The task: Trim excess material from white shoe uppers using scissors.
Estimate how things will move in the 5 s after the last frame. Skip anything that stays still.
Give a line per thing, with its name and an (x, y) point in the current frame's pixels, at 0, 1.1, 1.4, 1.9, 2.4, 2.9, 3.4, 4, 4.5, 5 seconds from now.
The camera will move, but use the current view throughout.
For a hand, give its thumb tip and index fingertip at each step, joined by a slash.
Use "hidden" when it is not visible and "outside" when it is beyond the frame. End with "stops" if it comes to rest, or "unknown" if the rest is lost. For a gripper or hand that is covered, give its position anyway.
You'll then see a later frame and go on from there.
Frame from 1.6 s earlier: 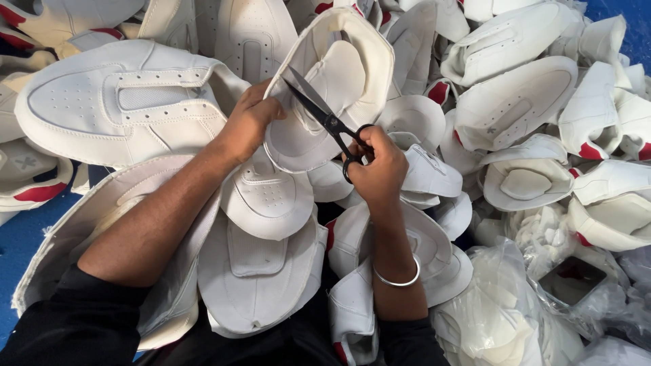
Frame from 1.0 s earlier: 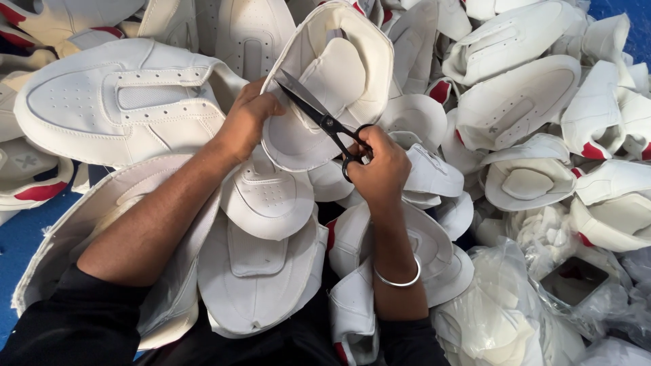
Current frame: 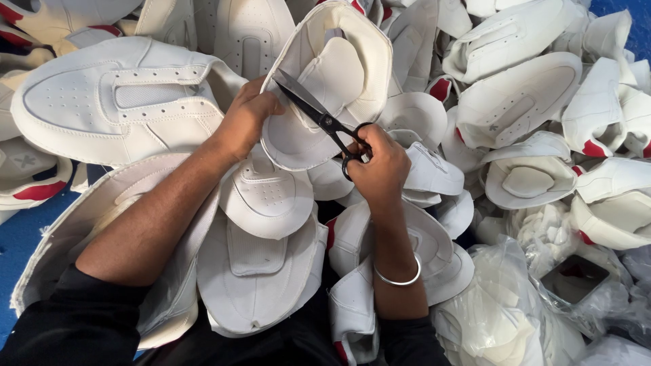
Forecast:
black-handled scissors: (328, 122) (367, 108) (394, 99) (426, 155) (428, 174) (434, 121) (387, 101) (429, 110) (427, 128) (495, 112)
white shoe upper with red heel patch: (328, 86) (319, 78) (324, 65) (391, 103) (362, 89) (329, 80) (331, 113) (383, 107) outside outside
left hand: (274, 102)/(285, 110) (268, 96)/(279, 98) (277, 108)/(292, 52) (294, 113)/(330, 123) (262, 70)/(269, 45) (246, 50)/(254, 41) (269, 96)/(270, 65) (250, 54)/(261, 50) (290, 88)/(295, 95) (294, 95)/(300, 99)
right hand: (355, 153)/(359, 139) (358, 133)/(373, 146) (371, 141)/(372, 142) (444, 125)/(417, 89) (431, 146)/(415, 96) (413, 142)/(399, 99) (377, 133)/(403, 122) (394, 132)/(396, 134) (418, 134)/(418, 128) (459, 112)/(455, 126)

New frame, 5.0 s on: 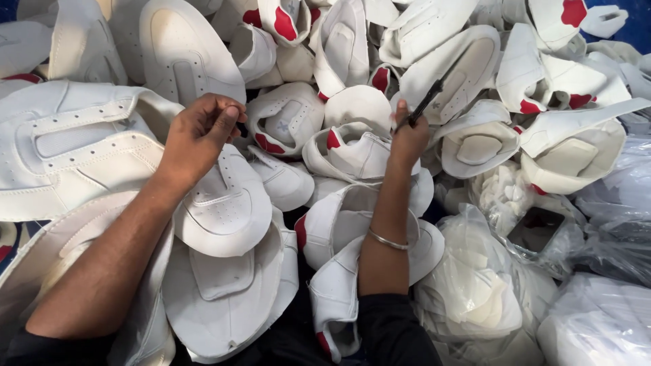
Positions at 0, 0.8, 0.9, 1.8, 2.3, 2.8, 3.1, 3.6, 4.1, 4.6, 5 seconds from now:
black-handled scissors: (432, 94) (387, 140) (400, 159) (342, 91) (364, 113) (315, 142) (321, 132) (307, 146) (319, 138) (310, 134) (315, 128)
white shoe upper with red heel patch: (358, 108) (303, 87) (295, 84) (249, 109) (247, 106) (249, 108) (248, 104) (249, 101) (252, 101) (239, 100) (238, 98)
left hand: (234, 111)/(242, 114) (243, 123)/(239, 112) (250, 128)/(234, 98) (242, 130)/(227, 124) (243, 123)/(224, 116) (244, 124)/(224, 117) (240, 122)/(222, 116) (244, 121)/(220, 114) (228, 138)/(236, 104) (205, 134)/(224, 100) (209, 135)/(228, 101)
right hand: (400, 100)/(400, 113) (366, 116)/(384, 123) (362, 115)/(390, 130) (312, 129)/(337, 109) (400, 139)/(346, 163) (338, 165)/(284, 184) (339, 168)/(303, 186) (329, 169)/(277, 191) (328, 172)/(283, 183) (339, 159)/(284, 180) (340, 157)/(299, 172)

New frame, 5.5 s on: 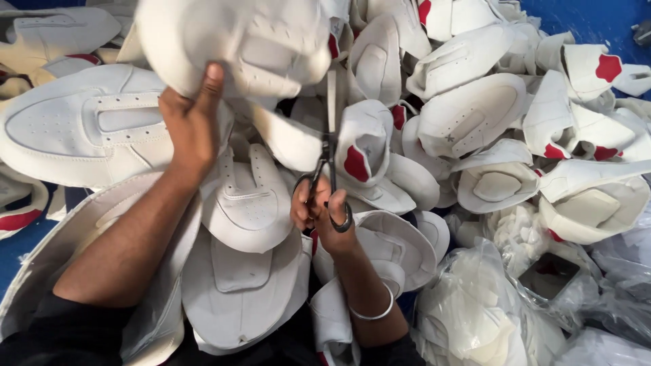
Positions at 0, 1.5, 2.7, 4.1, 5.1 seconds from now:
black-handled scissors: (329, 145) (286, 156) (377, 162) (404, 156) (315, 159)
white shoe upper with red heel patch: (236, 43) (219, 35) (299, 91) (282, 94) (249, 67)
left hand: (217, 70)/(225, 76) (183, 59)/(199, 50) (268, 124)/(271, 100) (256, 128)/(261, 96) (231, 113)/(247, 76)
right hand: (348, 195)/(305, 198) (330, 193)/(300, 218) (370, 179)/(339, 163) (356, 155)/(346, 152) (372, 191)/(338, 225)

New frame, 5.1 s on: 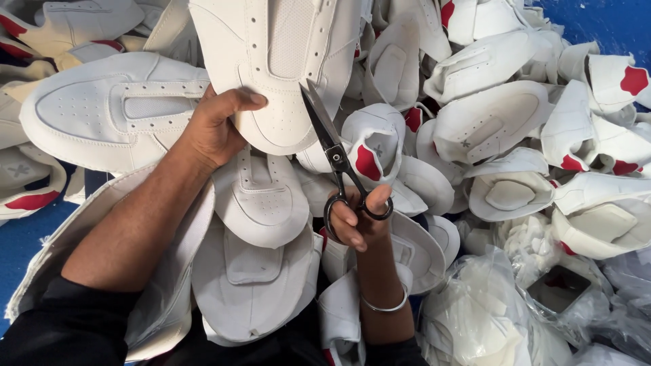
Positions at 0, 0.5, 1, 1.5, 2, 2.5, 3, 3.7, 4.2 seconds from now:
black-handled scissors: (337, 157) (338, 156) (332, 154) (330, 165) (338, 157) (340, 158) (338, 157) (339, 157) (314, 152)
white shoe upper with red heel patch: (280, 61) (283, 62) (288, 67) (270, 58) (280, 68) (279, 69) (281, 70) (280, 70) (265, 70)
left hand: (259, 106)/(276, 70) (259, 106)/(279, 70) (263, 105)/(280, 67) (275, 104)/(276, 71) (273, 115)/(280, 78) (271, 115)/(281, 78) (272, 113)/(281, 85) (279, 114)/(280, 77) (251, 101)/(254, 74)
right hand: (393, 191)/(355, 223) (399, 189)/(360, 225) (380, 197)/(348, 219) (379, 214)/(337, 225) (393, 199)/(348, 221) (400, 200)/(350, 223) (387, 200)/(352, 221) (323, 201)/(323, 207) (306, 183)/(330, 192)

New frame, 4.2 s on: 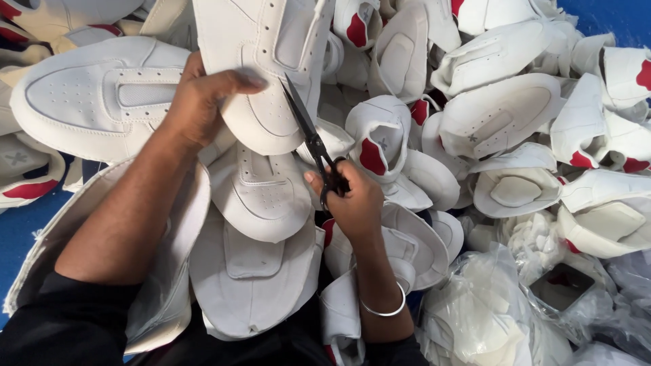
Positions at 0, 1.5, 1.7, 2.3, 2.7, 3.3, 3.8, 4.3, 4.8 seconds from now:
black-handled scissors: (315, 145) (424, 173) (412, 176) (406, 157) (390, 182) (381, 154) (315, 159) (312, 157) (319, 154)
white shoe upper with red heel patch: (264, 59) (348, 97) (340, 95) (325, 104) (316, 119) (321, 112) (288, 48) (288, 75) (291, 75)
left hand: (251, 92)/(254, 63) (311, 118)/(300, 100) (310, 118)/(304, 106) (295, 105)/(289, 98) (288, 119)/(285, 112) (272, 107)/(282, 106) (247, 73)/(253, 80) (260, 83)/(264, 94) (268, 90)/(269, 97)
right hand: (308, 177)/(332, 186) (346, 163)/(372, 163) (344, 164)/(369, 165) (347, 160)/(361, 162) (348, 165)/(365, 170) (347, 161)/(360, 163) (351, 198)/(323, 210) (364, 186)/(327, 218) (380, 179)/(338, 216)

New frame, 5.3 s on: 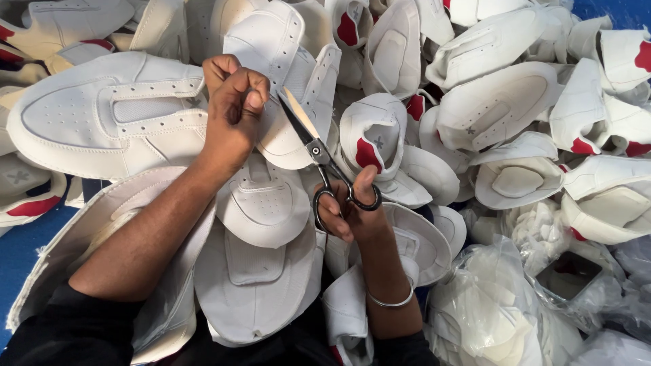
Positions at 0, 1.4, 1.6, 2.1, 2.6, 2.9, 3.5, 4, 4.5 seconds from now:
black-handled scissors: (317, 151) (392, 176) (391, 176) (404, 141) (424, 131) (411, 145) (350, 159) (313, 154) (316, 151)
white shoe upper with red heel patch: (285, 83) (357, 109) (366, 107) (345, 104) (351, 103) (344, 106) (285, 55) (298, 58) (294, 60)
left hand: (264, 95)/(264, 102) (329, 194)/(338, 189) (320, 140)/(323, 132) (306, 139)/(321, 120) (311, 135)/(308, 130) (303, 129)/(300, 127) (262, 84)/(264, 78) stops
right hand: (379, 172)/(340, 214) (332, 181)/(353, 172) (338, 170)/(344, 171) (325, 176)/(324, 177) (334, 176)/(336, 144) (329, 183)/(338, 138) (352, 189)/(340, 178) (335, 191)/(321, 209) (341, 190)/(322, 207)

